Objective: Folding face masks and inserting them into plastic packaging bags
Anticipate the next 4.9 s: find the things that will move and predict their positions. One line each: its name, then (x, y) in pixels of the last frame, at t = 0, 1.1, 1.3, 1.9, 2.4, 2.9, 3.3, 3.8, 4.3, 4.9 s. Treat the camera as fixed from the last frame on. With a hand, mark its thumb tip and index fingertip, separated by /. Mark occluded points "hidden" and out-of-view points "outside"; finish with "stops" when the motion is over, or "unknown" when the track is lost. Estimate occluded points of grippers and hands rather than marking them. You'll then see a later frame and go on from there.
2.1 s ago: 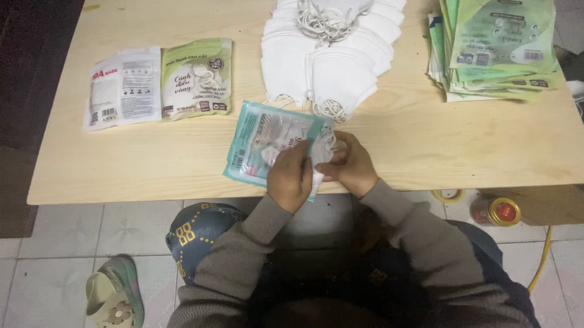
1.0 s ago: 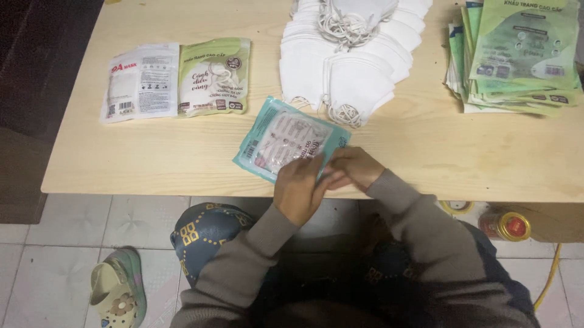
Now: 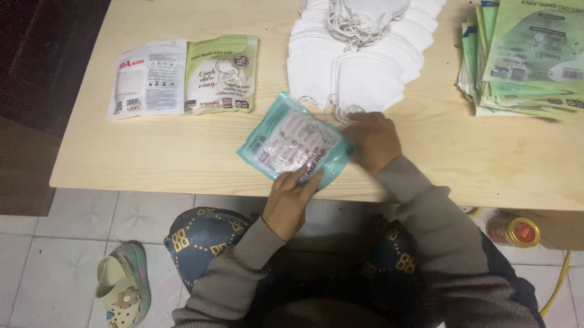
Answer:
teal mask packaging bag: (296, 146) (288, 39) (269, 43) (144, 62) stops
bunch of white face masks: hidden hidden hidden hidden hidden (384, 78) (372, 91) (334, 110) (327, 112) (330, 108)
left hand: (308, 193)/(322, 171) (187, 92)/(153, 88) (194, 93)/(164, 89) (196, 88)/(167, 80) (272, 76)/(261, 55) (328, 82)/(333, 67) (346, 84)/(340, 69) (314, 88)/(321, 80) (306, 89)/(312, 86) (305, 87)/(313, 83)
right hand: (348, 145)/(344, 134) (289, 51)/(301, 47) (261, 39)/(282, 49) (285, 87)/(297, 61) (413, 87)/(424, 63) (383, 86)/(404, 51) (392, 84)/(395, 78) (382, 71)/(389, 64) (370, 79)/(384, 68) (354, 87)/(355, 82)

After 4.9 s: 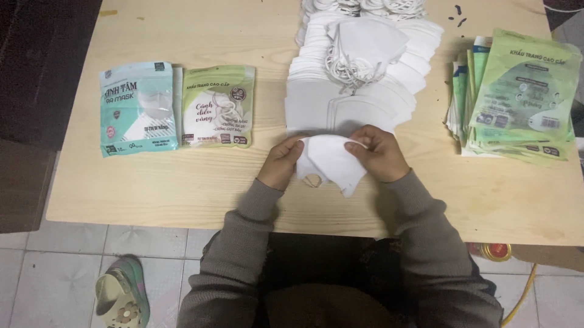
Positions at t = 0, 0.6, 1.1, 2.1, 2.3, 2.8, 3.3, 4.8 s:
right hand: (348, 145)/(349, 140) (339, 145)/(341, 140) (354, 122)/(364, 114) (350, 151)/(352, 147) (361, 151)/(358, 143) (331, 149)/(335, 147) (358, 121)/(375, 90) (351, 120)/(366, 98)

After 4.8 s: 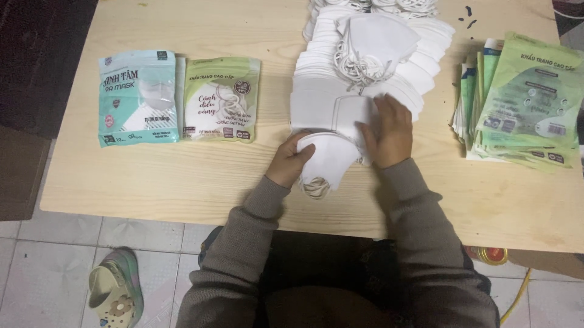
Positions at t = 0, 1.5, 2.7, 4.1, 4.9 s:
right hand: (359, 121)/(375, 99) (338, 146)/(338, 137) (367, 143)/(366, 135) (400, 117)/(408, 101) (391, 118)/(398, 111)

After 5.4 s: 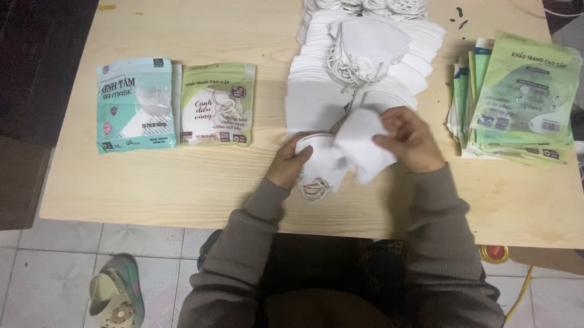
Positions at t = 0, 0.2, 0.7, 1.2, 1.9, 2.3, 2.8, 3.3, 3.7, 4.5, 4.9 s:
bunch of white face masks: (321, 164) (324, 164) (327, 164) (326, 163) (322, 163) (320, 163) (327, 161) (327, 162) (294, 151) (297, 154) (322, 164)
left hand: (311, 145)/(313, 132) (309, 140)/(312, 129) (309, 136)/(314, 130) (316, 149)/(315, 132) (311, 150)/(321, 144) (295, 132)/(312, 136) (304, 137)/(314, 140) (296, 131)/(311, 141) (283, 132)/(286, 129) (283, 130)/(291, 130) (300, 138)/(311, 144)
right hand: (372, 139)/(380, 114) (345, 155)/(349, 134) (334, 160)/(337, 135) (389, 121)/(403, 102) (401, 113)/(413, 109) (364, 136)/(371, 120) (344, 137)/(348, 131) (344, 142)/(348, 136) (322, 112)/(326, 96) (358, 137)/(360, 132) (335, 152)/(340, 149)

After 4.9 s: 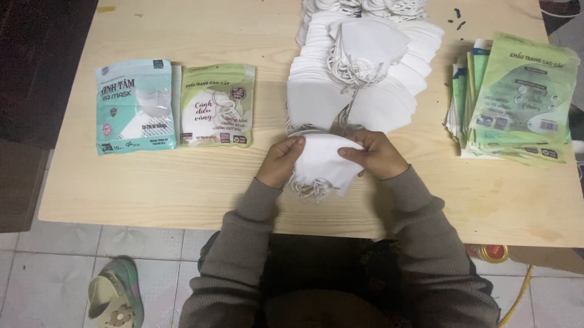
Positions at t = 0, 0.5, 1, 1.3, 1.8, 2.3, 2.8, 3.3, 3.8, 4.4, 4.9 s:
bunch of white face masks: (324, 163) (324, 163) (322, 162) (320, 159) (326, 159) (315, 164) (313, 166) (314, 167) (309, 161) (322, 158) (322, 156)
left hand: (302, 137)/(312, 143) (311, 141)/(315, 138) (308, 139)/(312, 137) (305, 137)/(310, 136) (302, 133)/(312, 135) (303, 137)/(308, 141) (302, 141)/(308, 142) (305, 142)/(310, 146) (297, 138)/(302, 138) stops
right hand: (336, 151)/(341, 148) (380, 117)/(388, 108) (386, 123)/(404, 105) (414, 107)/(419, 107) (356, 140)/(357, 133) (340, 115)/(346, 103) (335, 109)/(339, 101) (334, 112)/(338, 99) (395, 118)/(405, 100) (346, 146)/(356, 142) (345, 143)/(355, 139)

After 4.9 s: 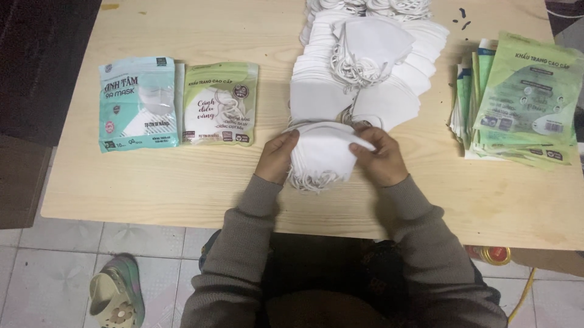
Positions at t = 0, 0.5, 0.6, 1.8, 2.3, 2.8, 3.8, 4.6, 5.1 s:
bunch of white face masks: (324, 155) (325, 154) (323, 154) (315, 132) (319, 133) (317, 126) (319, 128) (315, 113) (315, 125)
white folded face mask: hidden hidden hidden hidden hidden hidden (263, 130) (320, 160) (268, 132)
left hand: (296, 129)/(306, 133) (300, 125)/(310, 132) (310, 135)/(311, 133) (299, 121)/(311, 117) (307, 116)/(313, 111) (301, 112)/(307, 103) (241, 124)/(246, 116) (290, 138)/(305, 136) (237, 125)/(246, 120)
right hand: (348, 143)/(358, 138) (344, 141)/(355, 139) (343, 143)/(354, 141) (397, 117)/(410, 114) (334, 130)/(343, 121) (381, 115)/(386, 110) (338, 119)/(346, 111) (330, 151)/(337, 150) (322, 120)/(329, 103)

